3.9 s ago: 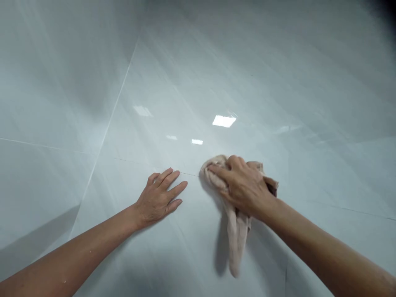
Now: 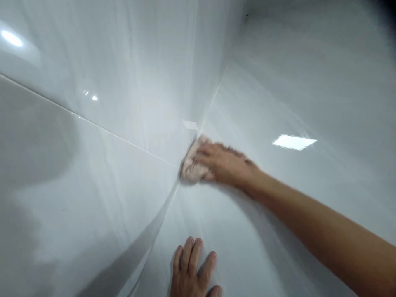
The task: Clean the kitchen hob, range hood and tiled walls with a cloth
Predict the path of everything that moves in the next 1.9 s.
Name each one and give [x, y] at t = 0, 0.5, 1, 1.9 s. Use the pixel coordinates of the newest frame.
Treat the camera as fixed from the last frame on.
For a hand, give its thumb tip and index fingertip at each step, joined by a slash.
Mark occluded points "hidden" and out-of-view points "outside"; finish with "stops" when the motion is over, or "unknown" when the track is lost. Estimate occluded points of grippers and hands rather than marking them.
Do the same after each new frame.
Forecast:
beige cleaning cloth: [209, 158] [216, 152] [231, 129] [362, 100]
right hand: [205, 176]/[194, 160] [199, 167]/[195, 158] [208, 137]/[211, 126] [291, 98]/[300, 90]

